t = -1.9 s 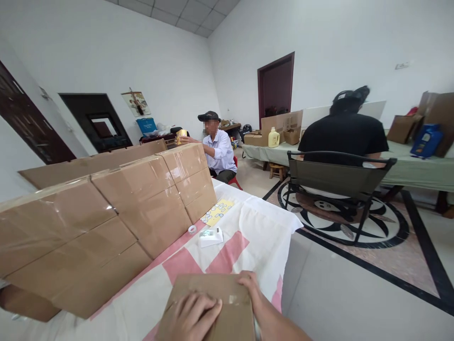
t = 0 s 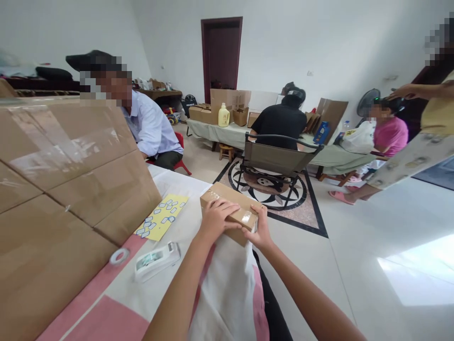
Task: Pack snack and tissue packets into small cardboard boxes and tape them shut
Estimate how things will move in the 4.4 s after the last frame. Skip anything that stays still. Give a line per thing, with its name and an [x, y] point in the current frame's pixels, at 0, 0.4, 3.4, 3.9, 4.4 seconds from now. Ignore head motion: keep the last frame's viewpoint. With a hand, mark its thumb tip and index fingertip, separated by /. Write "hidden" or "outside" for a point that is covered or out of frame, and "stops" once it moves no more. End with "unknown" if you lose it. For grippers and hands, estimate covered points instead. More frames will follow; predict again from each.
small taped cardboard box: [231, 212] [224, 205] [154, 160] [152, 163] [153, 169]
left hand: [240, 220]/[239, 208] [224, 222]/[220, 204] unknown
right hand: [241, 227]/[250, 208] [233, 217]/[240, 200] [150, 173]/[160, 157] [147, 172]/[154, 158] [151, 183]/[166, 163]

